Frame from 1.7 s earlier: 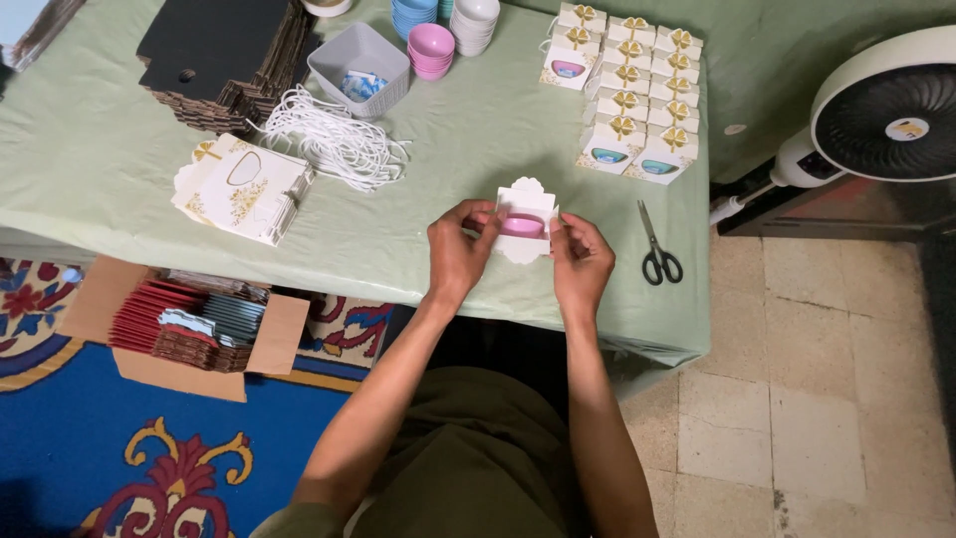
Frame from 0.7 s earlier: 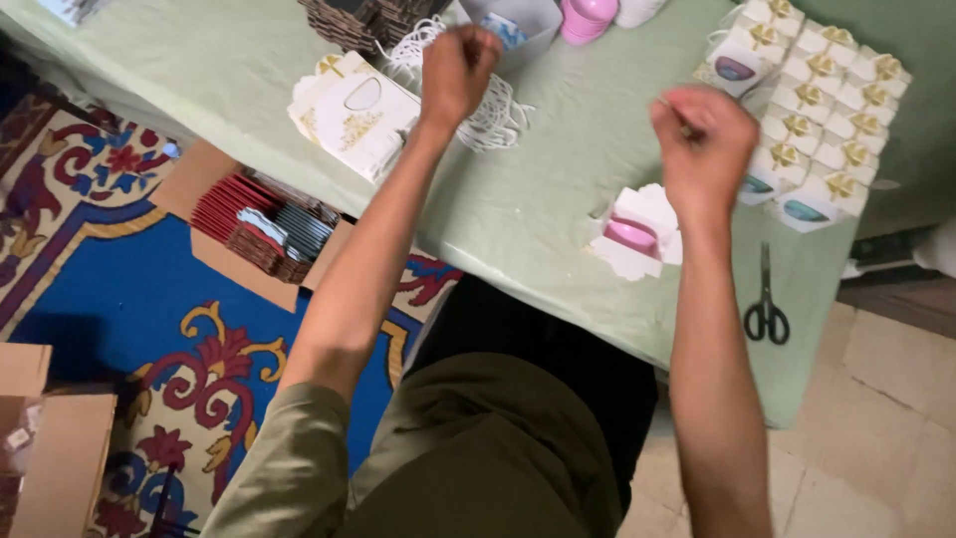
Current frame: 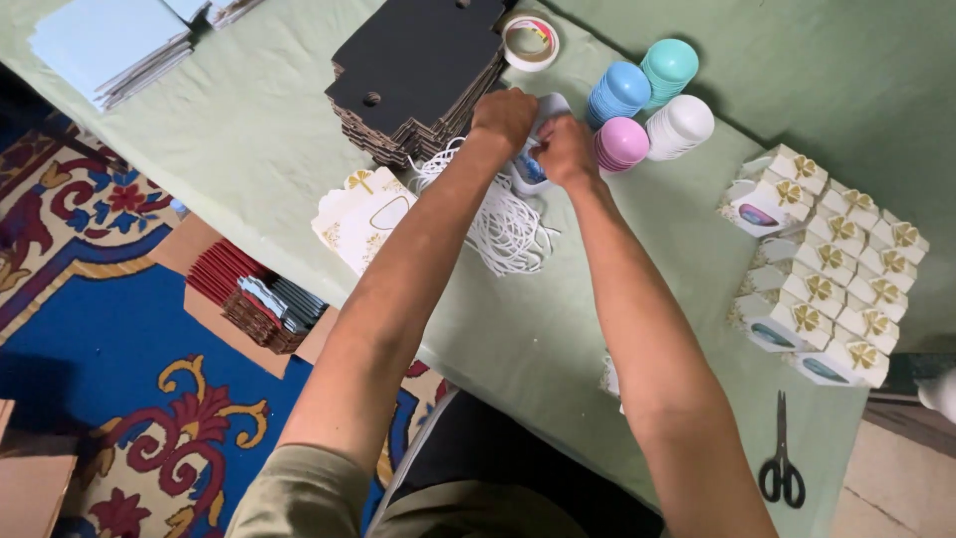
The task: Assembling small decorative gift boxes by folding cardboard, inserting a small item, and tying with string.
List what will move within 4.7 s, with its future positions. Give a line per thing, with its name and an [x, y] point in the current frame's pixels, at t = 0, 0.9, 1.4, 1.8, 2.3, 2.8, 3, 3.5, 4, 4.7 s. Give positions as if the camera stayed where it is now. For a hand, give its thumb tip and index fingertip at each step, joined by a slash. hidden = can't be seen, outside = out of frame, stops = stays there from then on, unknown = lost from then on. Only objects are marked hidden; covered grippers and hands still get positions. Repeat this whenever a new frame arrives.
white and gold gift box with pink bowl: [612, 378] [612, 378] [612, 378] [612, 378] [654, 378] [642, 395] [644, 391] [637, 381] stops
small blue and white packet: hidden [527, 145] [585, 138] [687, 314] [692, 372] [677, 357] [669, 347] [650, 364] [634, 379] [630, 386]
left hand: [512, 124]/[521, 118] [525, 145]/[526, 133] [582, 145]/[595, 129] [710, 316]/[704, 304] [619, 396]/[635, 385] [643, 372]/[644, 373] [643, 366]/[643, 368] [643, 363]/[640, 363] [642, 362]/[638, 360] [635, 362]/[635, 359]
right hand: [530, 152]/[534, 142] [523, 152]/[529, 145] [581, 162]/[591, 140] [695, 328]/[702, 317] [698, 386]/[708, 363] [686, 373]/[688, 346] [681, 366]/[677, 341] [670, 362]/[662, 345] [670, 371]/[651, 352] [668, 368]/[653, 355]

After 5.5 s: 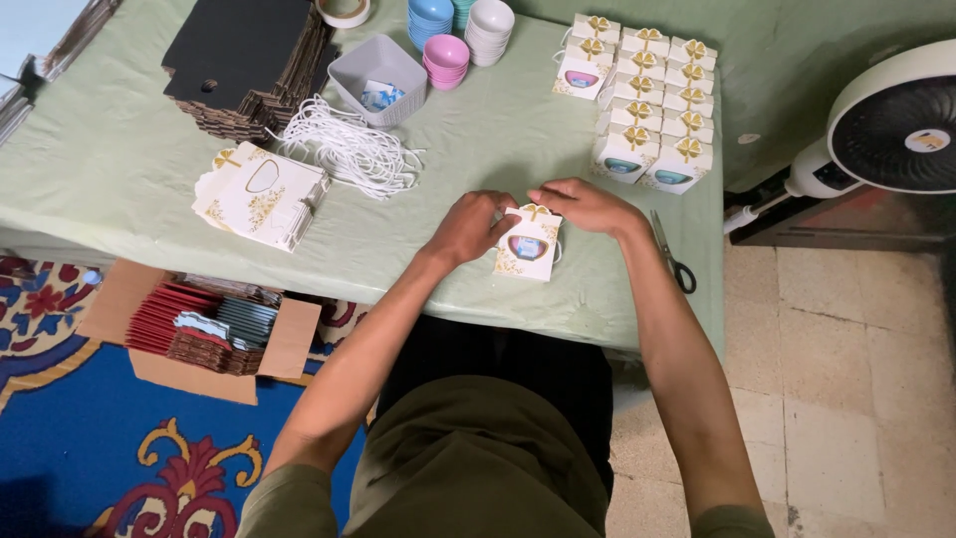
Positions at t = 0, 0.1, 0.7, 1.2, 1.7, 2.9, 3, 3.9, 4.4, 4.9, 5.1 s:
left hand: [513, 217]/[515, 217] [513, 218]/[515, 217] [493, 190]/[485, 219] [498, 209]/[499, 221] [502, 227]/[497, 240] [518, 238]/[519, 221] [519, 240]/[521, 222] [525, 255]/[524, 227] [527, 276]/[524, 224] [515, 245]/[518, 236] [513, 236]/[516, 231]
right hand: [532, 194]/[529, 210] [534, 193]/[529, 208] [568, 206]/[568, 218] [573, 210]/[575, 205] [575, 225]/[583, 217] [548, 241]/[547, 227] [546, 243]/[546, 230] [544, 258]/[551, 234] [540, 266]/[553, 235] [533, 269]/[550, 238] [547, 258]/[548, 244]

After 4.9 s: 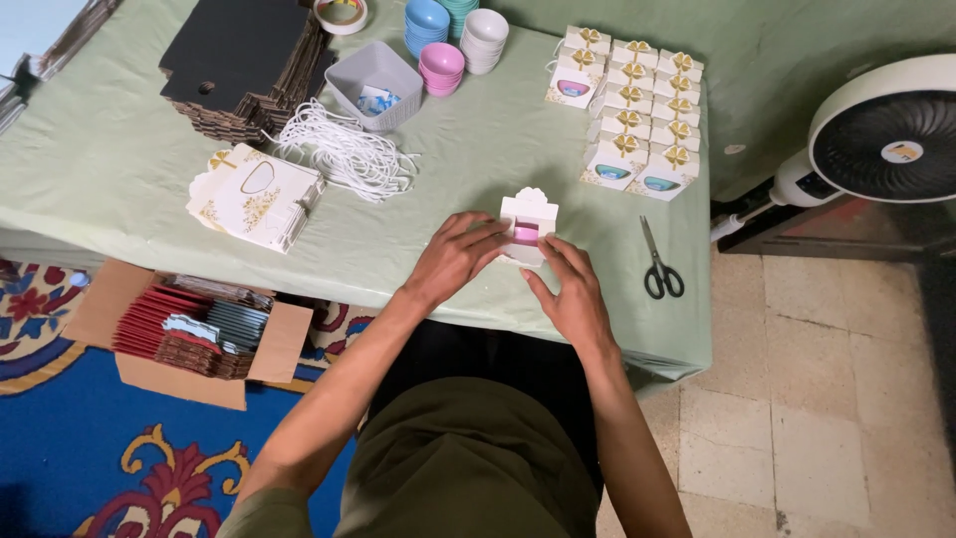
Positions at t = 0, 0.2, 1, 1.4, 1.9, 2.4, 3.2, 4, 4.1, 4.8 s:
left hand: [505, 249]/[508, 241] [504, 240]/[507, 236] [508, 217]/[509, 226] [514, 214]/[515, 213] [523, 249]/[512, 216] [516, 244]/[513, 215] [519, 246]/[523, 205] stops
right hand: [523, 273]/[540, 243] [537, 262]/[538, 248] [540, 236]/[583, 214] [528, 245]/[560, 227] [539, 238]/[549, 235] [538, 232]/[545, 210] [542, 233]/[575, 205] [546, 217]/[556, 209] [543, 216]/[554, 209] [536, 232]/[550, 206]

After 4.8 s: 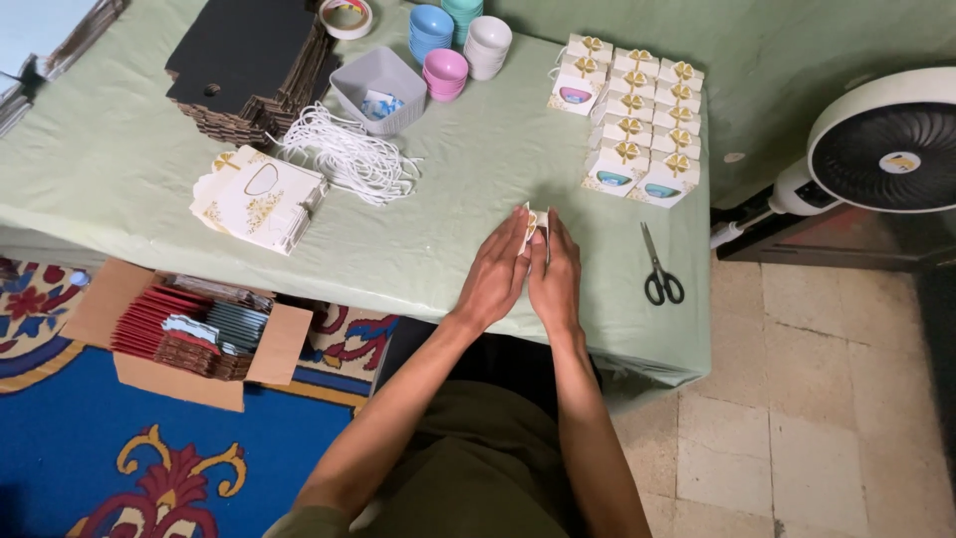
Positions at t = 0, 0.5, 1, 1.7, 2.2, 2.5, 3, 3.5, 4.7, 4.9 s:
left hand: [529, 250]/[529, 212] [526, 254]/[527, 212] [523, 259]/[519, 218] [522, 249]/[520, 219] [527, 244]/[525, 207] [534, 240]/[521, 209] [520, 228]/[522, 228] [526, 232]/[522, 232] [540, 226]/[545, 213] [537, 224]/[544, 213]
right hand: [539, 235]/[553, 209] [530, 247]/[545, 212] [531, 256]/[553, 214] [540, 257]/[546, 243] [549, 253]/[557, 234] [566, 247]/[566, 232] [561, 240]/[565, 228] [548, 232]/[552, 220] stops

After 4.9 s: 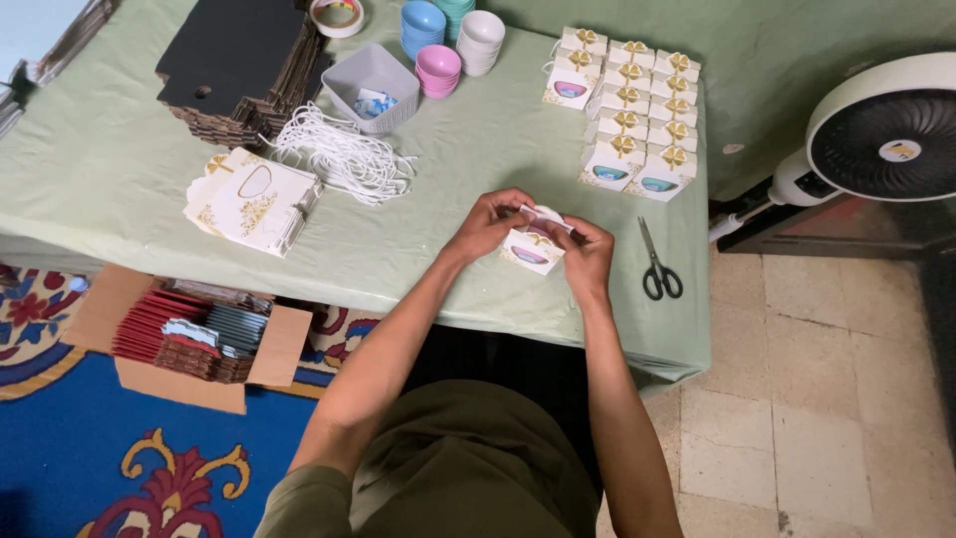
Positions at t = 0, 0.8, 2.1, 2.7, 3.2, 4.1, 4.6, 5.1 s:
left hand: [532, 219]/[538, 209] [517, 212]/[536, 214] [524, 231]/[527, 218] [529, 233]/[516, 232] [535, 234]/[516, 236] [532, 234]/[514, 223] [536, 231]/[530, 216] [534, 228]/[519, 221]
right hand: [547, 223]/[549, 216] [555, 225]/[555, 214] [576, 236]/[573, 221] [551, 240]/[557, 241] [542, 240]/[548, 246] [539, 240]/[576, 224] [539, 239]/[551, 225] [539, 237]/[550, 226]

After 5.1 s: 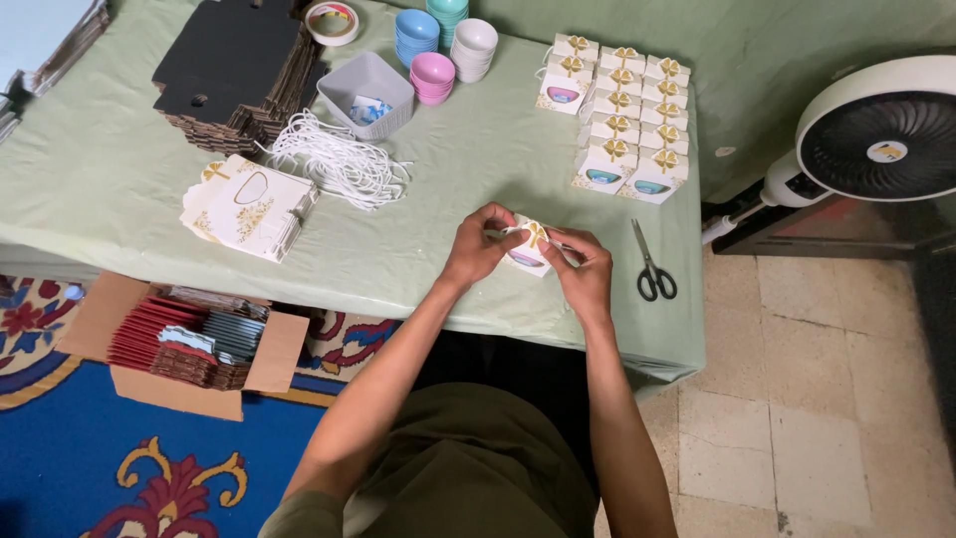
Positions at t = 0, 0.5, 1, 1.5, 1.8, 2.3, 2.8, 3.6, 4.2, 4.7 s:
left hand: [529, 233]/[514, 225] [523, 231]/[518, 232] [526, 233]/[522, 238] [529, 247]/[524, 240] [528, 240]/[517, 243] [532, 231]/[513, 241] [533, 232]/[526, 234] stops
right hand: [534, 242]/[545, 230] [531, 257]/[544, 237] [525, 270]/[537, 248] [533, 259]/[536, 246] [534, 251]/[538, 238] [534, 249]/[543, 227] [535, 251]/[543, 229] stops

